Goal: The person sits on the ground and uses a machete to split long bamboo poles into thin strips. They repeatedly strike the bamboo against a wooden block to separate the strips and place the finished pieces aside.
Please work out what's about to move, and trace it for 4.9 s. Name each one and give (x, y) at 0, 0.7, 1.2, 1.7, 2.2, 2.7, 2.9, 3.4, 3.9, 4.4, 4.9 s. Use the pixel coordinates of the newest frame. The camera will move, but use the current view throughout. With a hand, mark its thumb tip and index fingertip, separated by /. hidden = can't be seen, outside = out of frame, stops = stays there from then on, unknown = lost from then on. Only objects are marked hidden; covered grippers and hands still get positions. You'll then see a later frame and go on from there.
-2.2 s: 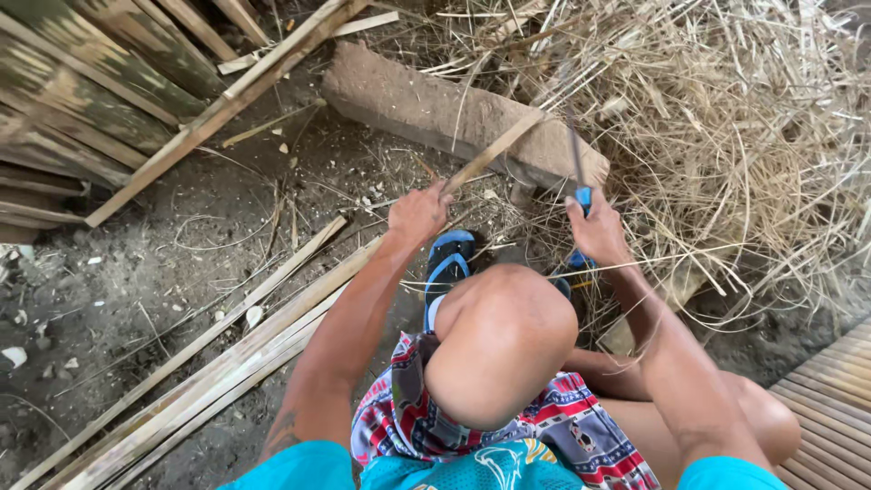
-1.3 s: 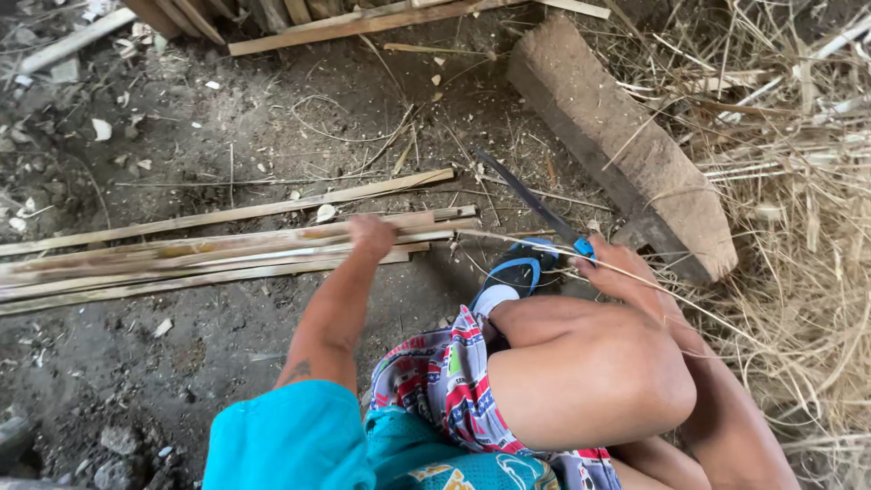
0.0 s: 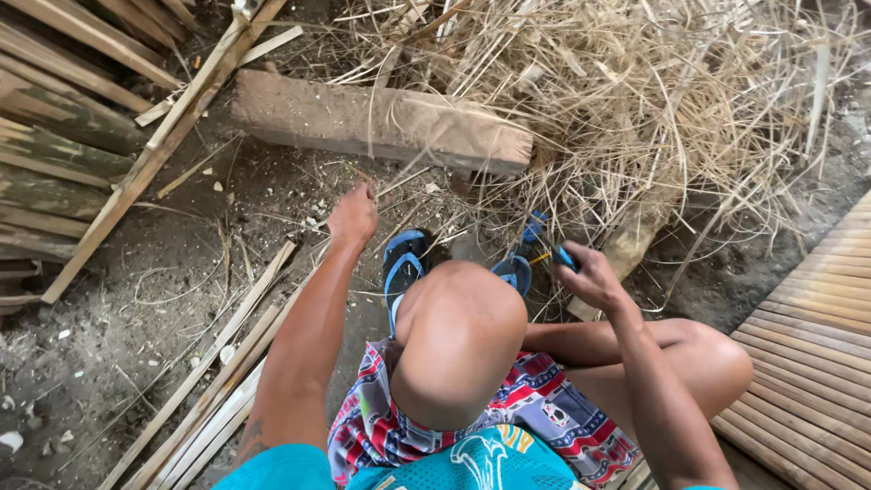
machete with blue handle: (533, 234) (505, 155) (499, 186) (354, 135) (267, 88) (281, 91) (274, 81) (346, 110) (479, 124) (470, 141) (503, 134)
long bamboo strip: (174, 140) (174, 140) (174, 140) (174, 140) (174, 140) (209, 74) (197, 71) (52, 106) (179, 146) (294, 191) (424, 163)
thin bamboo sliver: (327, 252) (292, 205) (532, 57) hidden hidden hidden hidden hidden hidden hidden hidden
left hand: (367, 200)/(366, 195) (336, 188)/(339, 181) (516, 104)/(526, 50) (297, 199)/(295, 185) (191, 130)/(166, 108) (198, 105)/(182, 94) (177, 103)/(160, 97) (126, 59)/(99, 62) (247, 85)/(226, 78) (316, 176)/(301, 187) (456, 138)/(443, 127)
right hand: (551, 265)/(560, 269) (513, 218)/(517, 224) (504, 222)/(514, 229) (391, 187)/(400, 176) (308, 137)/(324, 126) (313, 141)/(321, 142) (306, 133)/(321, 141) (375, 161)/(388, 157) (467, 160)/(471, 173) (463, 184)/(470, 193) (491, 173)/(494, 182)

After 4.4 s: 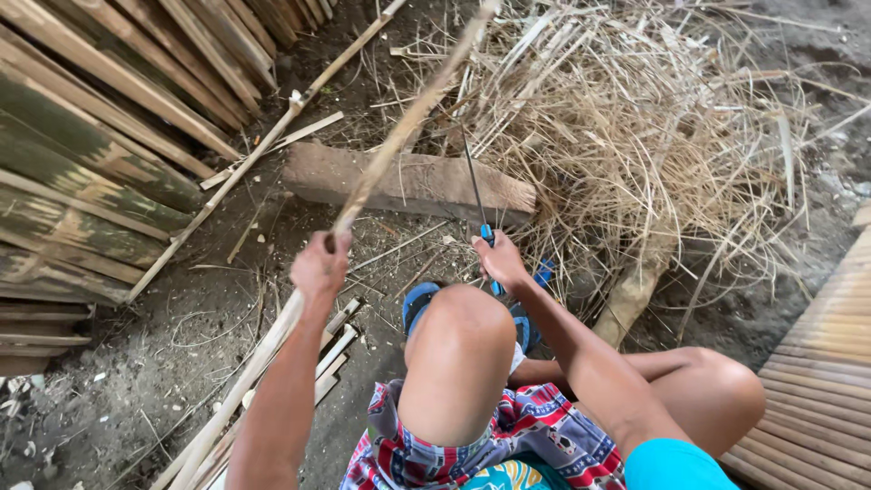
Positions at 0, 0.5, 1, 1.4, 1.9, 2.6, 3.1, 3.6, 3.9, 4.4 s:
machete with blue handle: (479, 201) (508, 194) (539, 195) (482, 198) (424, 284) (453, 232) (459, 216) (434, 240) (459, 218) (429, 272)
long bamboo strip: (327, 245) (439, 220) (470, 220) (411, 250) (404, 278) (400, 291) (391, 291) (404, 278) (393, 296) (400, 292)
left hand: (345, 233)/(330, 243) (467, 199)/(455, 191) (429, 286)/(423, 278) (419, 267)/(404, 238) (398, 294)/(381, 298) (400, 299)/(382, 303) (392, 309)/(373, 308) (406, 290)/(384, 287) (395, 306)/(375, 304) (400, 297)/(381, 296)
right hand: (474, 238)/(480, 246) (499, 228)/(501, 235) (521, 236)/(528, 240) (505, 257)/(517, 246) (473, 307)/(484, 298) (488, 274)/(507, 274) (494, 253)/(513, 253) (483, 279)/(501, 274) (493, 257)/(511, 259) (475, 287)/(493, 278)

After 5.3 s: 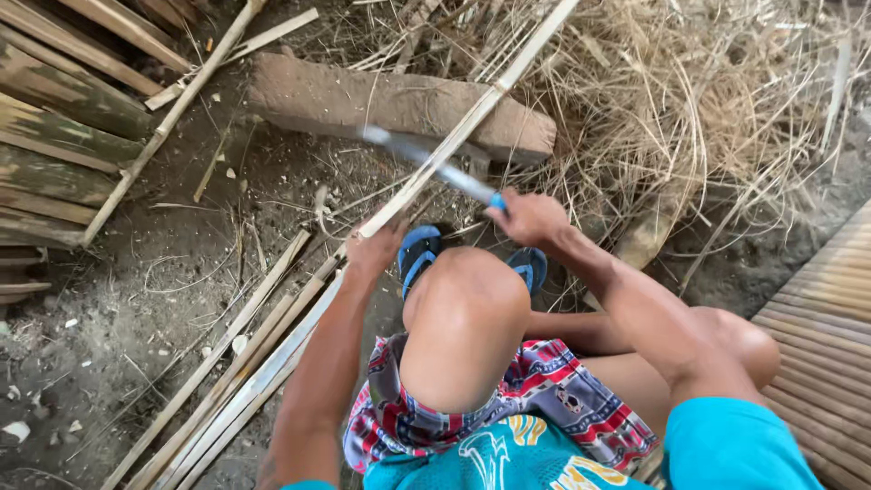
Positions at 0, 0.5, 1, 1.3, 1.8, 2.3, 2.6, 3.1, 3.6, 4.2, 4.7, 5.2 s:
machete with blue handle: (446, 171) (511, 111) (536, 93) (457, 150) (462, 145) (507, 115) (442, 189) (477, 137) (472, 156) (505, 127) (516, 119) (519, 118)
long bamboo strip: (388, 218) (363, 228) (368, 228) (399, 204) (403, 204) (380, 220) (394, 217) (409, 197) (388, 220) (384, 219) (385, 225) (388, 226)
left hand: (405, 222)/(396, 213) (356, 254)/(344, 239) (370, 241)/(356, 220) (406, 213)/(389, 206) (408, 215)/(392, 207) (381, 240)/(367, 235) (386, 239)/(371, 232) (422, 200)/(403, 189) (395, 233)/(380, 220) (388, 238)/(375, 222) (395, 239)/(376, 217) (404, 237)/(391, 214)
right hand: (494, 209)/(514, 204) (544, 158)/(571, 161) (564, 145)/(583, 151) (500, 199)/(520, 197) (508, 195)/(527, 193) (527, 190)/(550, 183) (509, 200)/(531, 201) (516, 186)/(535, 191) (524, 192)/(548, 189) (545, 171)/(569, 173) (546, 169)/(562, 175) (551, 171)/(566, 180)

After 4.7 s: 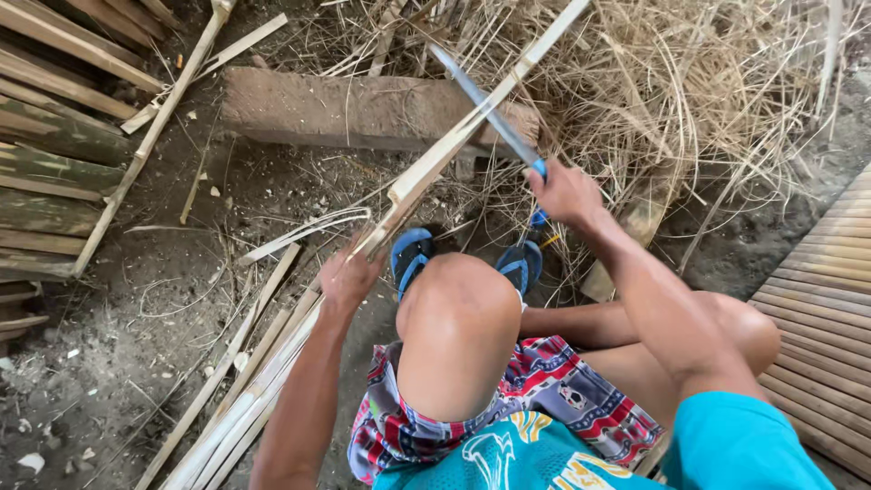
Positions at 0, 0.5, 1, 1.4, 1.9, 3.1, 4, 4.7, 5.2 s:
machete with blue handle: (497, 122) (499, 121) (440, 199) (443, 178) (455, 167) (454, 150) (492, 113) (488, 116) (487, 123)
long bamboo strip: (374, 238) (377, 240) (375, 242) (374, 241) (367, 251) (389, 230) (392, 223) (380, 236) (402, 213)
left hand: (385, 251)/(365, 231) (394, 249)/(380, 227) (382, 245)/(373, 236) (372, 255)/(360, 249) (360, 271)/(346, 270) (388, 236)/(373, 236) (398, 216)/(394, 220) (382, 241)/(384, 251) (414, 205)/(404, 217)
right hand: (530, 170)/(547, 175) (536, 172)/(552, 179) (503, 207)/(525, 204) (499, 219)/(518, 211) (521, 201)/(540, 200) (499, 194)/(521, 196) (523, 159)/(545, 164) (526, 170)/(546, 175) (516, 190)/(539, 183)

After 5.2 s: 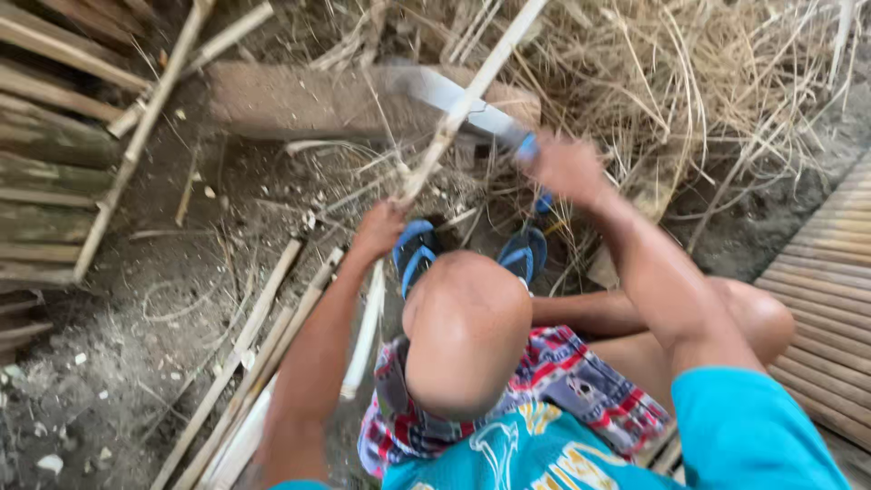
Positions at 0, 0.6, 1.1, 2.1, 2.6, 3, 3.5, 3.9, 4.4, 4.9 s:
machete with blue handle: (476, 114) (520, 83) (511, 79) (489, 101) (484, 104) (422, 161) (465, 104) (466, 125) (575, 63) (471, 114)
long bamboo strip: (397, 211) (390, 229) (376, 236) (383, 228) (397, 216) (369, 236) (367, 242) (342, 271) (336, 301) (311, 325)
frayed pale bamboo shaving: hidden hidden hidden hidden hidden hidden hidden hidden (421, 142) (397, 134)
left hand: (408, 202)/(400, 215) (392, 224)/(397, 239) (377, 250)/(380, 239) (383, 243)/(384, 239) (428, 180)/(423, 199) (397, 217)/(392, 227) (415, 196)/(409, 216) (391, 233)/(379, 247) (400, 247)/(389, 257) (341, 224)/(337, 201)
right hand: (510, 181)/(534, 172) (550, 139)/(567, 149) (539, 151)/(561, 149) (534, 164)/(555, 157) (512, 164)/(533, 169) (485, 190)/(507, 180) (500, 163)/(521, 165) (520, 168)/(544, 165) (569, 118)/(590, 124) (498, 172)/(521, 178)

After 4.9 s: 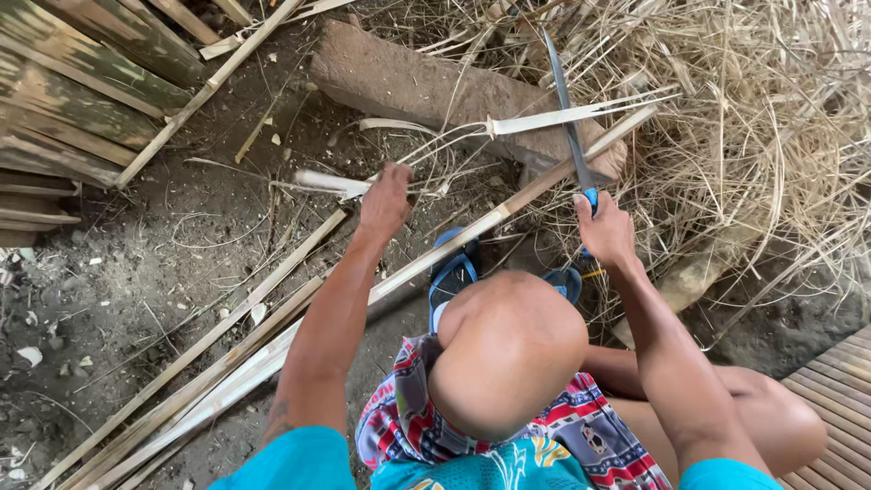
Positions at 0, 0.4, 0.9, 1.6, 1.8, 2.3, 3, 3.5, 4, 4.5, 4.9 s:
machete with blue handle: (570, 132) (559, 134) (511, 194) (619, 146) (585, 125) (516, 112) (548, 110) (572, 130) (586, 124) (502, 188) (579, 130)
long bamboo strip: (378, 291) (378, 291) (378, 291) (378, 291) (378, 291) (378, 291) (378, 291) (415, 256) (416, 250) (426, 248) (422, 255)
frayed pale bamboo shaving: (490, 128) (497, 132) (510, 74) outside (530, 0) outside outside outside outside hidden hidden
short brown bamboo offcut: hidden hidden hidden hidden (480, 24) (497, 75) (409, 14) hidden hidden hidden hidden
left hand: (404, 197)/(408, 174) (420, 202)/(417, 194) (454, 119)/(451, 91) (486, 68)/(486, 68) (472, 99)/(467, 107) (470, 104)/(462, 111) (469, 95)/(453, 99) (452, 203)/(439, 203) (449, 204)/(455, 188) (462, 211)/(463, 198) (451, 221)/(445, 217)
right hand: (578, 196)/(594, 209) (566, 199)/(578, 213) (550, 237)/(566, 235) (609, 167)/(613, 174) (568, 195)/(574, 197) (531, 169)/(543, 167) (553, 186)/(560, 192) (571, 210)/(580, 219) (594, 195)/(617, 198) (549, 231)/(575, 231) (605, 189)/(631, 195)

